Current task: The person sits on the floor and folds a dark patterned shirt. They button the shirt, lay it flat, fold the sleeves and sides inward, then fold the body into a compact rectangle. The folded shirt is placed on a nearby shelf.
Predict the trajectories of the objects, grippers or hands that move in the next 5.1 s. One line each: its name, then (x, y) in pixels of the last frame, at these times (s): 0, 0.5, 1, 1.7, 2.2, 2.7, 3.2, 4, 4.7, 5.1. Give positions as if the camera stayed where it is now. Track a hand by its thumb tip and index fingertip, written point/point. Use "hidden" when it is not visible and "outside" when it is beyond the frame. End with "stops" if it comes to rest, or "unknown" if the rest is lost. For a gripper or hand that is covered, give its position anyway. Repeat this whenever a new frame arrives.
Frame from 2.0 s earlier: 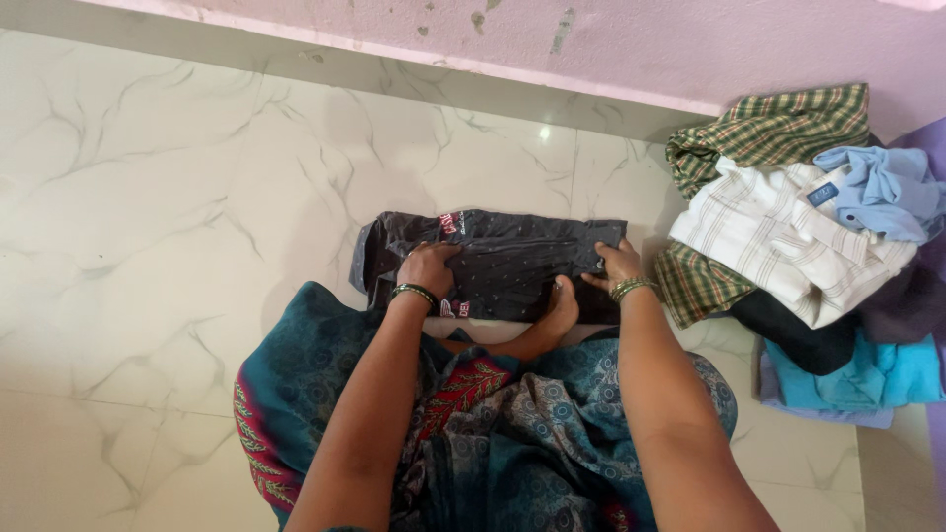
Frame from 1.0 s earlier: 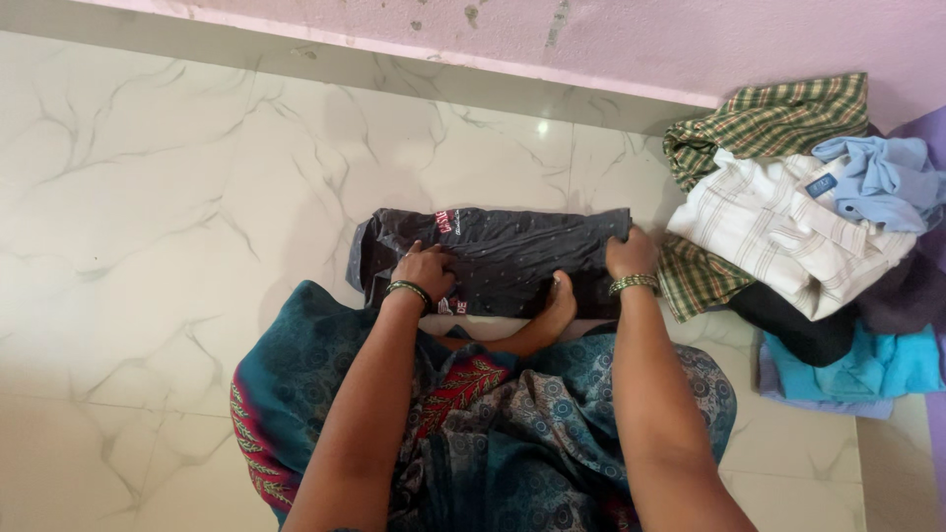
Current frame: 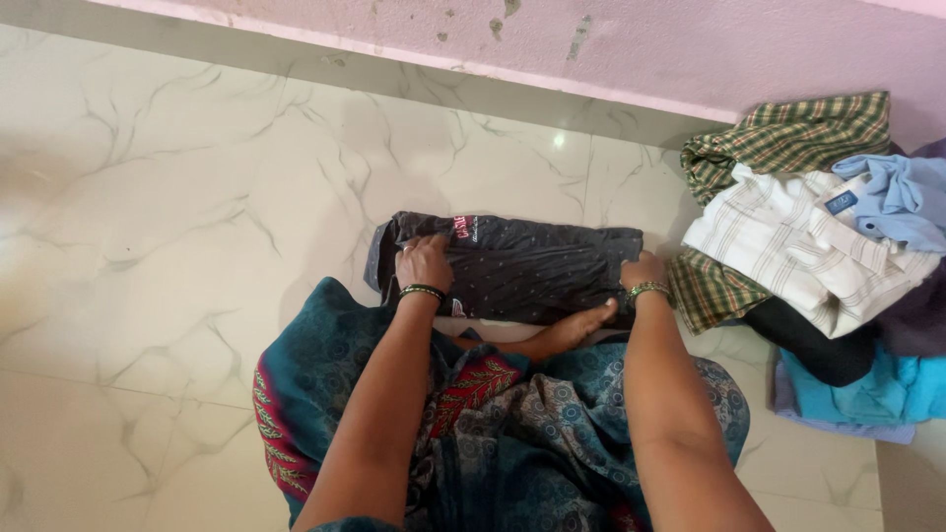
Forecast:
dark grey dotted shirt: (510, 270) (510, 272) (507, 270) (511, 268) (511, 267) (511, 269) (508, 266) (511, 262) (495, 259) (488, 259)
left hand: (440, 255)/(445, 242) (435, 229)/(441, 228) (438, 238)/(444, 224) (437, 236)/(445, 226) (437, 237)/(434, 232) (434, 232)/(434, 231) (434, 238)/(438, 225) (481, 282)/(480, 248) (475, 298)/(458, 227) (471, 293)/(445, 219)
right hand: (626, 258)/(634, 258) (626, 258)/(626, 262) (619, 245)/(639, 228) (486, 301)/(500, 273) (470, 302)/(506, 251) (470, 309)/(473, 273) (468, 330)/(457, 315) (478, 324)/(487, 278) (512, 290)/(523, 241) (537, 292)/(557, 237)

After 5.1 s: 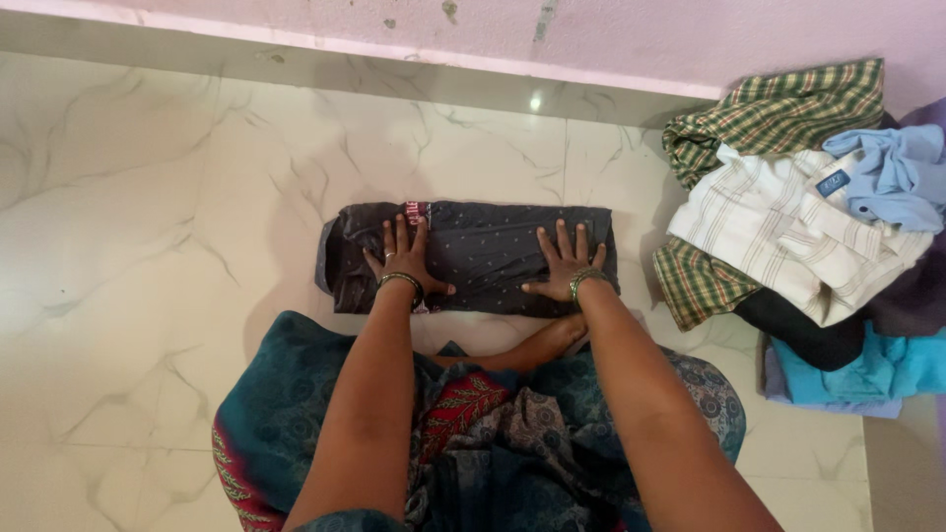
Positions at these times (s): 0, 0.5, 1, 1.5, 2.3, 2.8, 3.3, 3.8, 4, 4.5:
dark grey dotted shirt: (470, 259) (473, 249) (486, 240) (503, 248) (491, 241) (498, 247) (509, 254) stops
left hand: (454, 296)/(421, 218) (448, 278)/(410, 214) (470, 286)/(452, 248) (533, 303)/(527, 281) (426, 273)/(423, 257) (430, 287)/(427, 262) (409, 264)/(393, 234) (387, 243)/(381, 249) (381, 235)/(375, 242) (436, 294)/(433, 268)
right hand: (523, 290)/(542, 230) (574, 282)/(585, 247) (562, 281)/(571, 251) (612, 270)/(620, 256) (557, 296)/(558, 270) (556, 292)/(567, 270) (563, 289)/(580, 274) (559, 289)/(575, 274) (559, 289)/(575, 274) (538, 293)/(540, 279)

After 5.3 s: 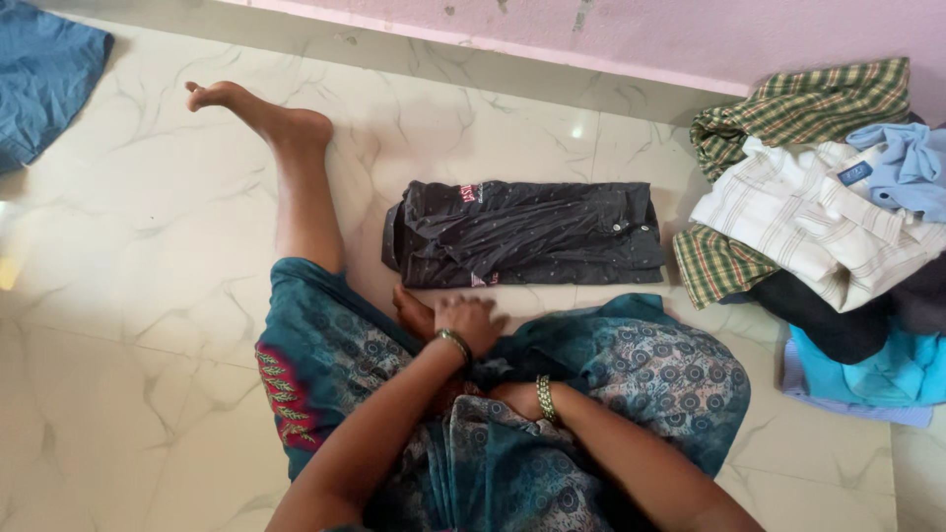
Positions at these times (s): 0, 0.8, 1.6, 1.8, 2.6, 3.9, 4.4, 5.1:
dark grey dotted shirt: (525, 233) (525, 233) (525, 233) (525, 233) (503, 243) (479, 250) stops
left hand: (507, 318)/(491, 306) (533, 410)/(535, 404) (510, 340)/(506, 334) (482, 284)/(479, 278) (500, 262)/(494, 229) (550, 328)/(543, 313) (493, 281)/(501, 282) (521, 293)/(522, 257)
right hand: (494, 421)/(485, 415) (490, 352)/(480, 326) (544, 361)/(541, 354) (576, 297)/(574, 276) (618, 254)/(637, 241) (517, 276)/(538, 230) (535, 294)/(536, 247) (555, 283)/(584, 273)

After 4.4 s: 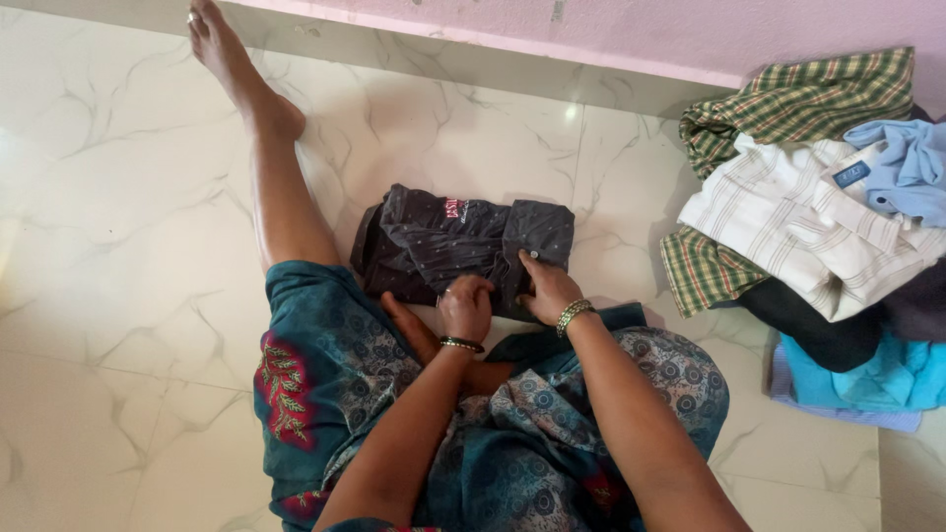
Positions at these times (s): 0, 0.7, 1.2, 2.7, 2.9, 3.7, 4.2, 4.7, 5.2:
dark grey dotted shirt: (467, 254) (465, 255) (509, 272) (487, 277) (485, 270) (487, 264) stops
left hand: (479, 288)/(487, 288) (508, 300)/(508, 262) (554, 325)/(553, 287) (500, 278)/(494, 246) (498, 277)/(469, 240) (484, 271)/(470, 240) (512, 237)/(459, 200) (502, 211)/(444, 177) (465, 195)/(435, 166)
right hand: (523, 300)/(523, 251) (543, 288)/(573, 276) (595, 265)/(613, 243) (453, 351)/(440, 317) (452, 381)/(444, 337) (486, 322)/(505, 261) (484, 325)/(513, 264) (482, 327)/(515, 267) (473, 324)/(514, 263)

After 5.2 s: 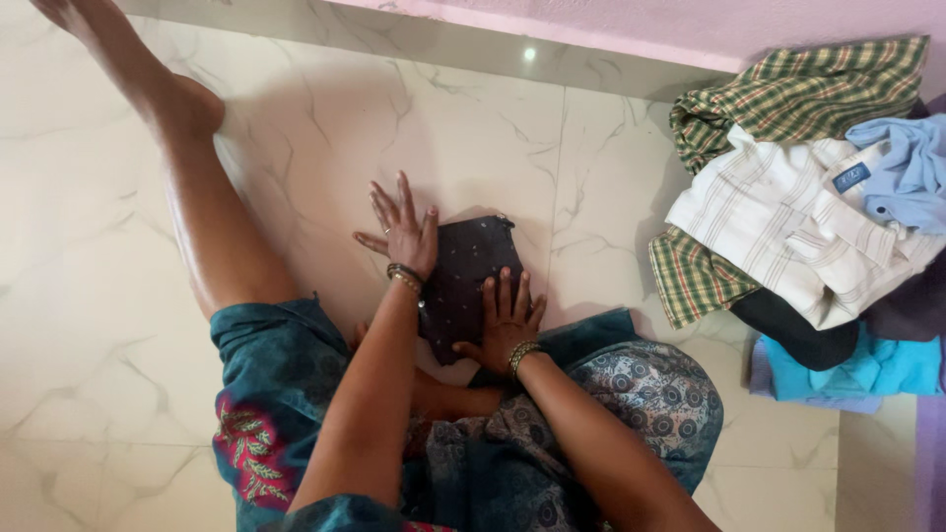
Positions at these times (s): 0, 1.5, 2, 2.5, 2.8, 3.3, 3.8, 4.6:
dark grey dotted shirt: (471, 284) (466, 283) (467, 285) (457, 280) (484, 245) (473, 273) (473, 283) (466, 279)
left hand: (434, 208)/(399, 176) (454, 285)/(406, 253) (447, 293)/(412, 289) (440, 288)/(423, 282) (458, 285)/(444, 260) (432, 324)/(451, 315) (465, 342)/(468, 322) (459, 349)/(466, 343)
right hand: (454, 349)/(493, 278) (481, 369)/(491, 308) (488, 374)/(490, 324) (489, 326)/(491, 305) (534, 279)/(519, 276) (530, 274)/(548, 256) (491, 301)/(506, 275) (526, 270)/(529, 267)

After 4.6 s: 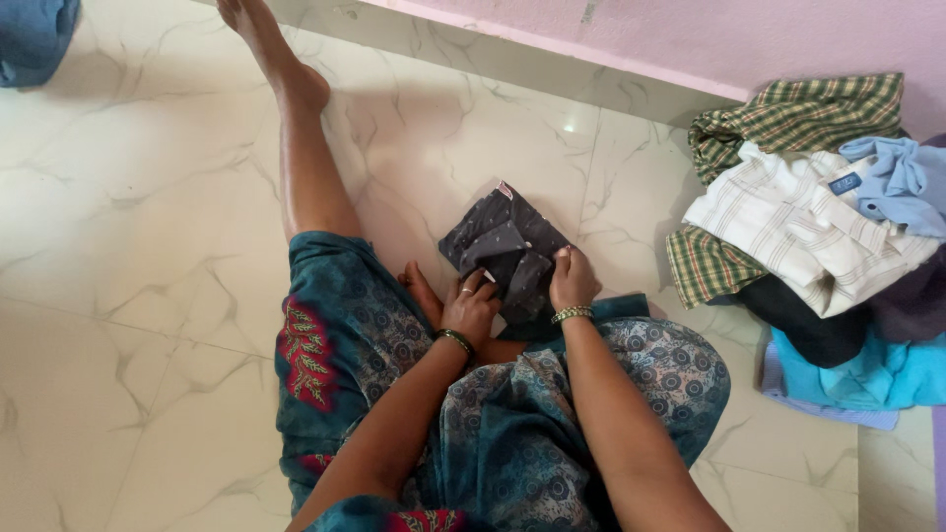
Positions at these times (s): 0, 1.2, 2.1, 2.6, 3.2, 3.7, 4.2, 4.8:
left hand: (490, 310)/(496, 307) (512, 290)/(506, 263) (501, 299)/(513, 281) (494, 288)/(497, 278) (495, 290)/(501, 278) (504, 289)/(507, 269) (495, 301)/(504, 288) (496, 302)/(508, 281)
right hand: (559, 252)/(562, 252) (522, 299)/(525, 293) (569, 251)/(574, 247) (547, 252)/(552, 229) (563, 243)/(574, 236) (518, 275)/(527, 254) (519, 278)/(542, 234) (520, 276)/(523, 248)

